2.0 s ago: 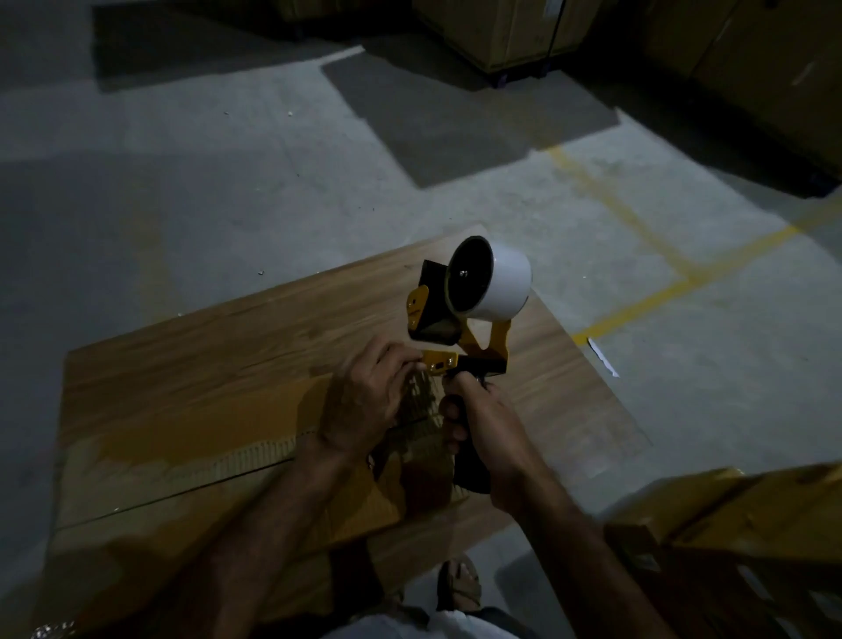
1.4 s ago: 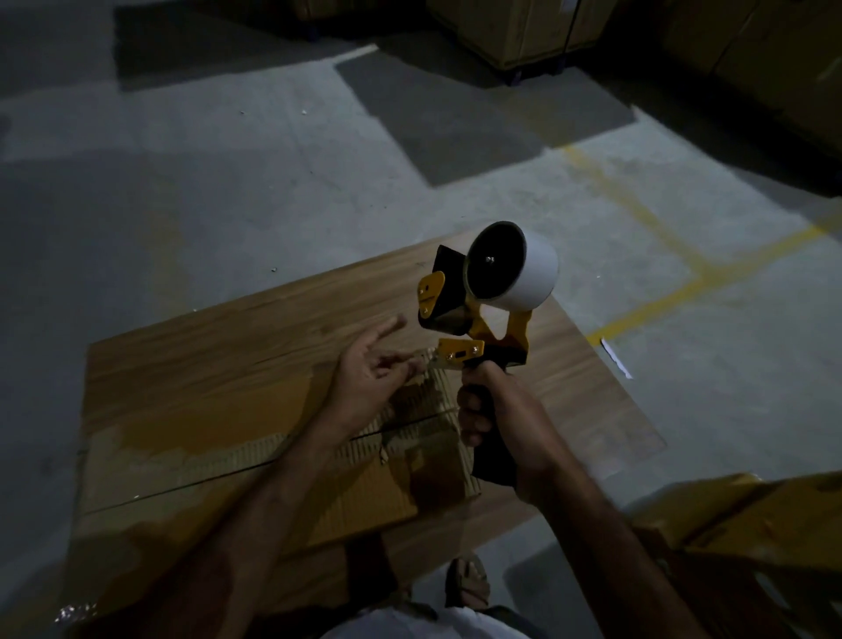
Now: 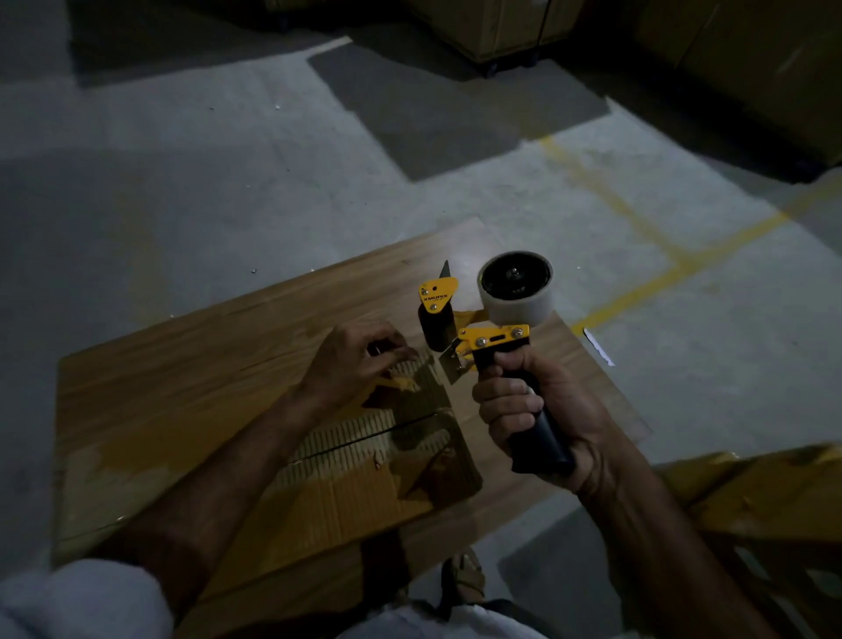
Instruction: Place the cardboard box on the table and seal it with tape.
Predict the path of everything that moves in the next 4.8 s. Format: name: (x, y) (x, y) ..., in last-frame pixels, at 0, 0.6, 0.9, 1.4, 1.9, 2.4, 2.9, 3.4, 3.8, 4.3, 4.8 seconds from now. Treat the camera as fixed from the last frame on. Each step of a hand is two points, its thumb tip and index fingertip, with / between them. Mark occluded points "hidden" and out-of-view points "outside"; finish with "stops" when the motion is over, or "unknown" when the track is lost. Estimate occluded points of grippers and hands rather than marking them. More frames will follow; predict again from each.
yellow and black tape dispenser: (495, 336) (503, 346) (509, 335) (487, 331) (459, 339) (460, 319) (435, 337) (437, 349) (460, 400) (457, 360) (470, 416)
left hand: (410, 353)/(405, 350) (355, 292)/(351, 299) (443, 382)/(415, 380) (431, 337)/(388, 343) (404, 369)/(407, 320) (380, 319)/(391, 312) (390, 361)/(410, 348) (396, 370)/(411, 366) (396, 359)/(415, 355) (392, 319)/(399, 327) (399, 337)/(405, 327)
right hand: (493, 360)/(501, 371) (515, 375)/(521, 383) (513, 361)/(520, 370) (484, 359)/(495, 369) (465, 380)/(482, 391) (458, 362)/(468, 374) (432, 376)/(432, 393) (434, 388)/(425, 410) (453, 447)/(452, 468) (453, 401)/(444, 419) (469, 462)/(463, 473)

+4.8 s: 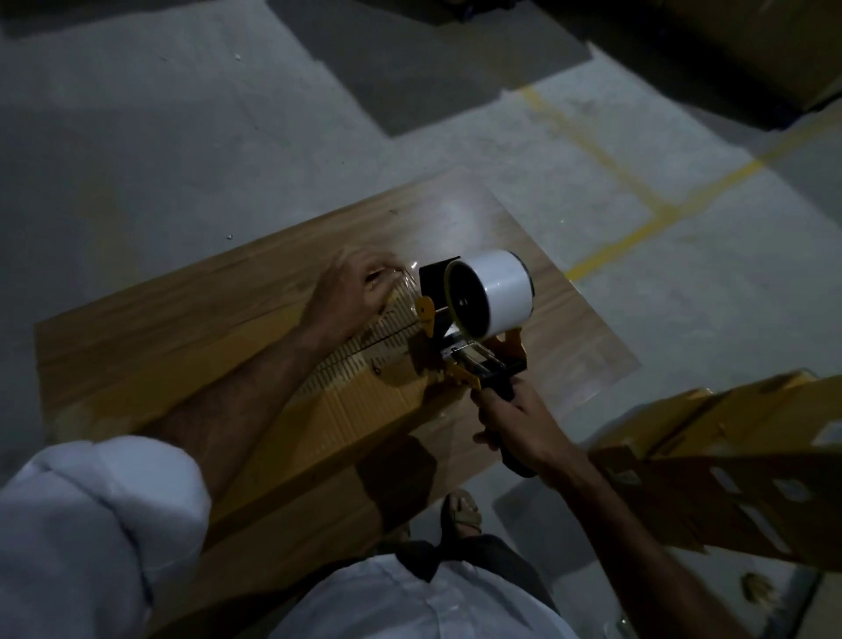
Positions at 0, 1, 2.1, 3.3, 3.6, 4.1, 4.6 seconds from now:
yellow and black tape dispenser: (479, 343) (519, 406) (552, 416) (517, 335) stops
long brown cardboard box: (270, 402) (289, 430) (323, 428) (264, 348) (271, 348) stops
left hand: (398, 277)/(404, 268) (446, 383)/(453, 328) (438, 399)/(449, 335) (393, 404)/(397, 354) (404, 394)/(398, 358) (399, 404)/(394, 360) (395, 417)/(392, 365)
right hand: (476, 392)/(470, 403) (516, 459)/(523, 482) (552, 468)/(556, 486) (418, 397)/(418, 350) (416, 397)/(419, 358) (419, 393)/(417, 353) (406, 401)/(411, 355)

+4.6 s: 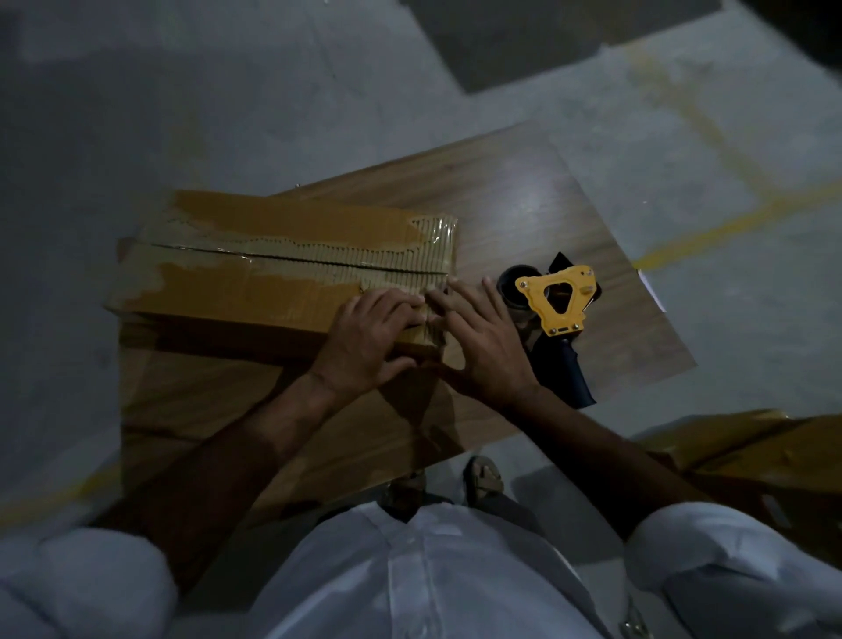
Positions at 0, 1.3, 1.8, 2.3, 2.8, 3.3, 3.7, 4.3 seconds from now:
long brown cardboard box: (292, 270) (283, 256) (294, 231) (297, 227) (307, 223) (313, 223) (318, 218) (321, 218)
left hand: (411, 369)/(414, 317) (391, 406)/(366, 344) (304, 384)/(297, 337) (314, 366)/(303, 340) (357, 348)/(343, 336) (365, 334)/(353, 323) (364, 349)/(349, 325) (393, 345)/(375, 316)
right hand: (424, 355)/(436, 311) (401, 370)/(392, 346) (322, 353)/(329, 343) (337, 353)/(345, 336) (367, 335)/(378, 320) (380, 327)/(385, 310) (388, 338)/(389, 309) (408, 337)/(403, 302)

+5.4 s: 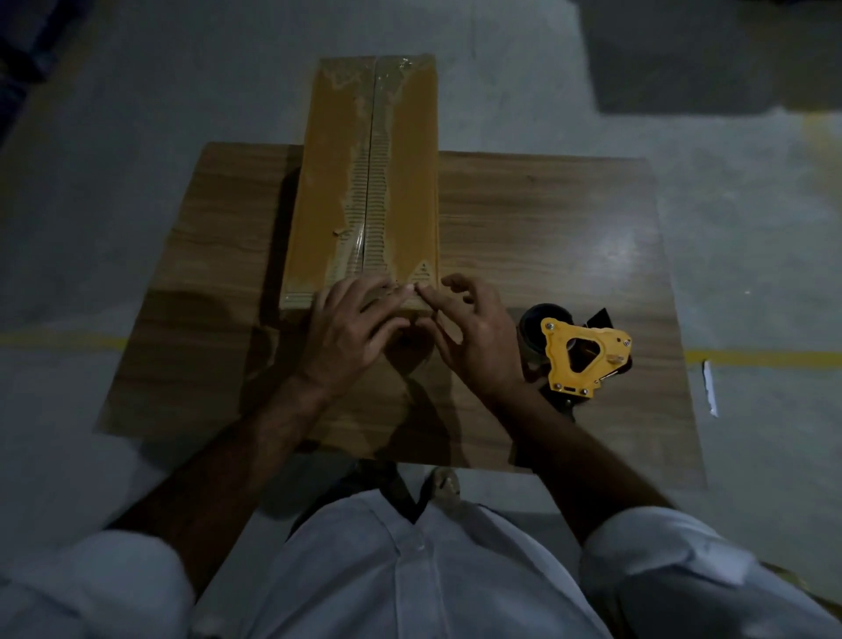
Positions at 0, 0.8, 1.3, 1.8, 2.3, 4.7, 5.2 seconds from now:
long brown cardboard box: (368, 179) (371, 177) (360, 176) (352, 173) (347, 167) (339, 167) (347, 164)
left hand: (398, 322)/(403, 284) (394, 331)/(398, 287) (386, 319)/(391, 288) (351, 312)/(351, 292) (324, 311)/(333, 284) unknown
right hand: (425, 317)/(429, 280) (431, 328)/(426, 293) (416, 317)/(418, 284) (390, 316)/(395, 289) (370, 319)/(373, 290) (333, 312)/(356, 286) (379, 304)/(417, 263)

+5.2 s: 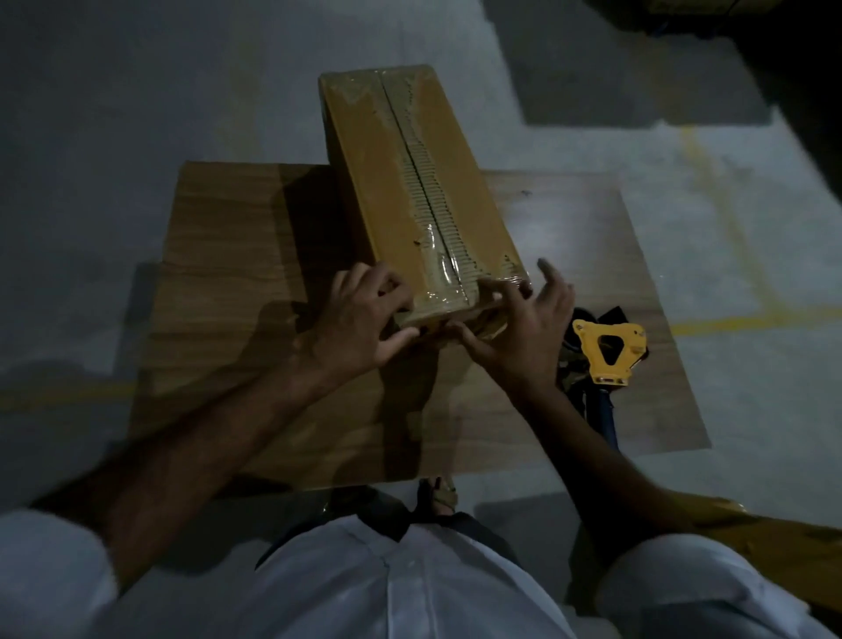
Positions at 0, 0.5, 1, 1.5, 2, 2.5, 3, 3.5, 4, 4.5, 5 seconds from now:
long brown cardboard box: (417, 192) (415, 225) (409, 239) (424, 238) (426, 236) (425, 237) (411, 240) (406, 235) (416, 248) (418, 249) (381, 259)
left hand: (413, 332)/(403, 306) (414, 371)/(403, 338) (401, 381)/(401, 363) (423, 389)/(389, 367) (396, 392)/(378, 356) (372, 384)/(373, 350) (341, 361)/(348, 336) (274, 338)/(315, 283) (404, 401)/(423, 359) (400, 357)/(432, 339) (380, 346)/(411, 288)
right hand: (453, 326)/(484, 283) (419, 385)/(432, 342) (428, 367)/(421, 342) (421, 368)/(409, 351) (416, 371)/(411, 351) (396, 383)/(410, 352) (387, 383)/(401, 351) (399, 391)/(416, 338) (446, 393)/(460, 341) (437, 396)/(462, 339) (465, 391)/(484, 311)

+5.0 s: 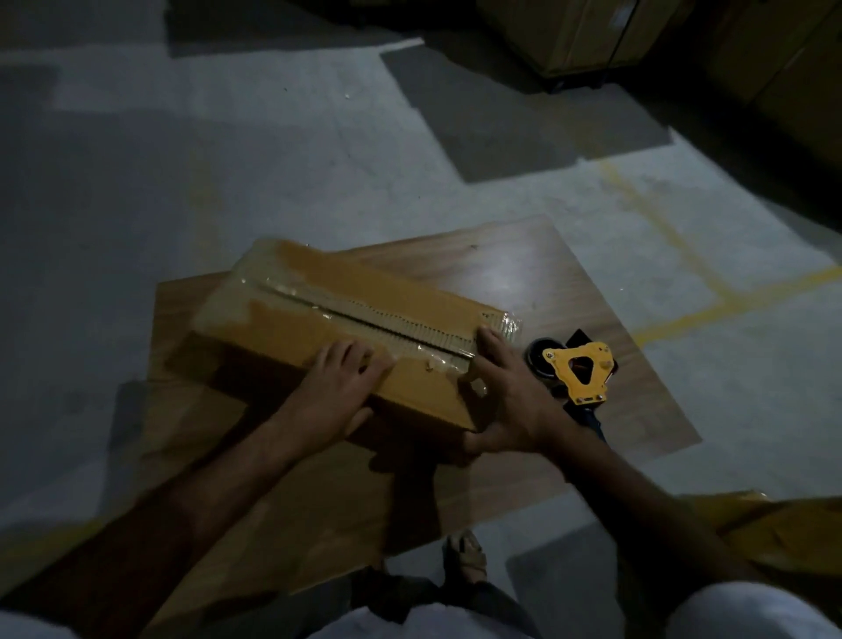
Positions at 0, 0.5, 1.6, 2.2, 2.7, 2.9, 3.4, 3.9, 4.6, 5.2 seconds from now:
long brown cardboard box: (355, 336) (368, 330) (370, 339) (377, 338) (380, 342) (358, 335) (350, 333) (367, 338) (364, 334) (376, 344)
left hand: (370, 416)/(387, 355) (353, 327)/(335, 278) (423, 343)/(403, 301) (313, 409)/(273, 377) (295, 358)/(277, 314) (307, 378)/(279, 338) (344, 480)/(324, 412) (346, 500)/(356, 450) (363, 468)/(354, 436) (349, 520)/(384, 453)
right hand: (455, 441)/(457, 362) (376, 410)/(381, 329) (422, 328)/(418, 289) (391, 346)/(383, 305) (323, 427)/(367, 359) (350, 400)/(364, 340) (407, 460)/(427, 382) (438, 451)/(434, 419) (462, 439)/(457, 431) (481, 402)/(480, 390)

